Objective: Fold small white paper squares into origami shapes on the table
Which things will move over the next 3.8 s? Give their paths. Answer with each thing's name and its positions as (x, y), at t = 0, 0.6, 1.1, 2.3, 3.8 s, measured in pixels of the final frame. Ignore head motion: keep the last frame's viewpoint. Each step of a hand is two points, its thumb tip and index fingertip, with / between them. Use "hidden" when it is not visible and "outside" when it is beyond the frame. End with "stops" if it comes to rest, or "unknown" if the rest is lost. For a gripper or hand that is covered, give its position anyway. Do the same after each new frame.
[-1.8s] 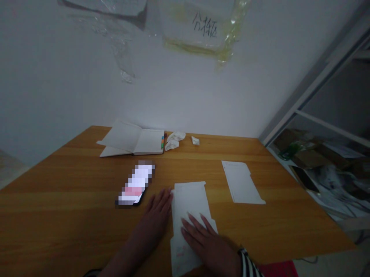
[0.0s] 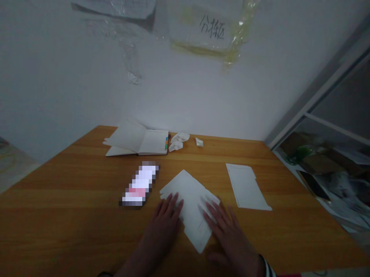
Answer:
white paper sheet with red writing: (192, 208) (199, 223) (207, 229) (183, 164) (201, 171)
white paper sheet with torn edge: (215, 199) (222, 218) (212, 232) (185, 164) (203, 175)
white paper sheet with torn edge: (247, 187) (247, 187) (247, 187) (214, 181) (205, 180)
left hand: (176, 216)/(183, 202) (176, 224)/(188, 211) (186, 261)/(197, 227) (175, 164)/(173, 159) (183, 170)/(185, 170)
right hand: (208, 245)/(204, 213) (220, 261)/(207, 247) unknown

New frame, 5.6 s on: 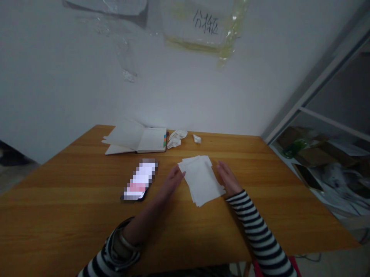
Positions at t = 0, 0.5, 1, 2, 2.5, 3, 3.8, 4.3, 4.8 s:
white paper sheet with red writing: (201, 181) (194, 181) (186, 182) (195, 165) (188, 167) (190, 169) (188, 167) (185, 165) (179, 160)
white paper sheet with torn edge: (201, 179) (194, 181) (185, 184) hidden hidden hidden hidden hidden hidden
white paper sheet with torn edge: (202, 179) (195, 181) (185, 184) (195, 165) (189, 167) (191, 169) (192, 168) (194, 167) (216, 159)
left hand: (188, 172)/(189, 166) (185, 173)/(186, 165) (181, 173)/(179, 167) (185, 169)/(183, 164) (180, 168)/(179, 166) (178, 167)/(180, 169) (175, 166)/(173, 172) (168, 163)/(169, 165) (168, 162)/(168, 165)
right hand: (217, 165)/(216, 161) (207, 171)/(206, 165) (199, 176)/(198, 168) (195, 173)/(196, 171) (197, 173)/(196, 169) (196, 173)/(197, 171) (199, 171)/(197, 169) (201, 170)/(199, 168) (224, 159)/(226, 155)

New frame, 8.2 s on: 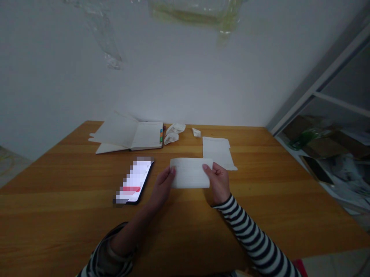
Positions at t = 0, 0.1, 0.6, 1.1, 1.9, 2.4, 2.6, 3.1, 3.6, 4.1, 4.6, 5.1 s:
white paper sheet with red writing: (191, 173) (191, 173) (193, 184) (194, 196) (188, 185) (189, 181) (188, 181) (191, 176) (193, 174) (193, 169) (183, 173) (188, 168)
left hand: (177, 169)/(180, 172) (178, 168)/(180, 172) (184, 174)/(186, 180) (186, 179)/(186, 185) (178, 170)/(178, 175) (180, 170)/(182, 176) (180, 170)/(180, 181) (183, 173)/(182, 183) (186, 175)/(183, 187) (182, 171)/(177, 185) (171, 164)/(173, 169) (180, 171)/(169, 155)
right hand: (205, 165)/(201, 164) (204, 165)/(201, 164) (200, 172)/(198, 165) (194, 176)/(200, 186) (196, 170)/(196, 180) (198, 168)/(198, 178) (198, 168)/(197, 177) (203, 166)/(199, 172) (206, 164)/(201, 170) (207, 164)/(202, 167) (195, 170)/(193, 165) (199, 167)/(202, 155)

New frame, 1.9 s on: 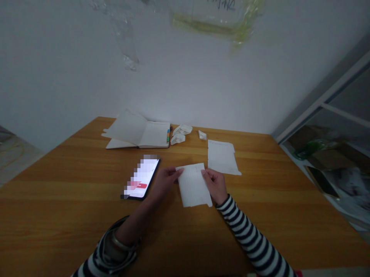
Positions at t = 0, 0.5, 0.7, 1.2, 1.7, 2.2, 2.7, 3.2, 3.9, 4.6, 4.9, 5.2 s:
white paper sheet with red writing: (194, 185) (195, 182) (194, 182) (197, 177) (199, 175) (199, 170) (189, 174) (194, 169) (194, 172) (192, 168) (199, 164) (197, 165)
left hand: (186, 170)/(184, 175) (187, 170)/(188, 177) (187, 170)/(186, 181) (190, 173)/(188, 183) (192, 176)/(188, 187) (189, 172)/(183, 185) (179, 164)/(180, 168) (188, 171)/(176, 155) (184, 167)/(175, 154) (185, 171)/(182, 164) (189, 174)/(186, 156) (190, 176)/(191, 168)
right hand: (203, 171)/(202, 181) (205, 169)/(204, 180) (205, 170)/(203, 178) (210, 168)/(205, 174) (213, 167)/(207, 172) (214, 166)/(208, 169) (202, 171)/(200, 166) (206, 168)/(208, 157) (204, 178)/(202, 174) (202, 177)/(200, 165) (205, 172)/(204, 174) (205, 172)/(199, 168)

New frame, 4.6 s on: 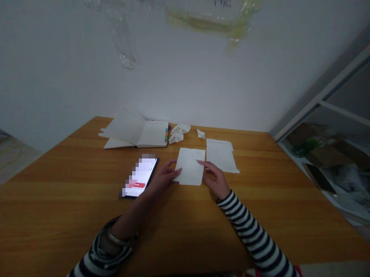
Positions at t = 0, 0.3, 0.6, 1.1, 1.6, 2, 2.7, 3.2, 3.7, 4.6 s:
white paper sheet with red writing: (190, 166) (197, 163) (195, 164) (193, 165) (195, 165) (194, 166) (194, 167) (190, 166) (196, 169) (195, 168)
left hand: (183, 169)/(180, 163) (187, 172)/(184, 155) (188, 174)/(189, 166) (185, 168)/(183, 163) (185, 167)/(185, 164) (185, 167)/(186, 166) (185, 167)/(186, 168) (182, 166)/(183, 167) (188, 170)/(188, 174) (186, 169)/(188, 170)
right hand: (201, 175)/(198, 164) (203, 170)/(203, 173) (203, 171)/(197, 166) (200, 171)/(205, 180) (201, 171)/(207, 179) (201, 171)/(207, 179) (195, 172)/(192, 175) (201, 170)/(194, 168) (191, 173)/(185, 179) (192, 173)/(186, 180)

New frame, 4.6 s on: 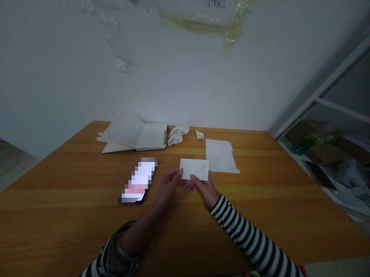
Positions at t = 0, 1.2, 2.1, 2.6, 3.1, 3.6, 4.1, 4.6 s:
white paper sheet with red writing: (194, 169) (191, 169) (192, 172) (195, 185) (185, 170) (184, 169) (184, 169) (192, 162)
left hand: (185, 171)/(188, 172) (183, 170)/(184, 170) (188, 173)/(190, 174) (192, 177)/(197, 181) (181, 167)/(187, 170) (185, 170)/(188, 169) (184, 171)/(184, 167) (188, 172)/(191, 172)
right hand: (192, 175)/(186, 182) (195, 173)/(190, 182) (199, 170)/(198, 170) (200, 170)/(197, 165) (189, 183)/(188, 172) (193, 177)/(193, 167) (196, 175)/(207, 158) (191, 178)/(194, 165)

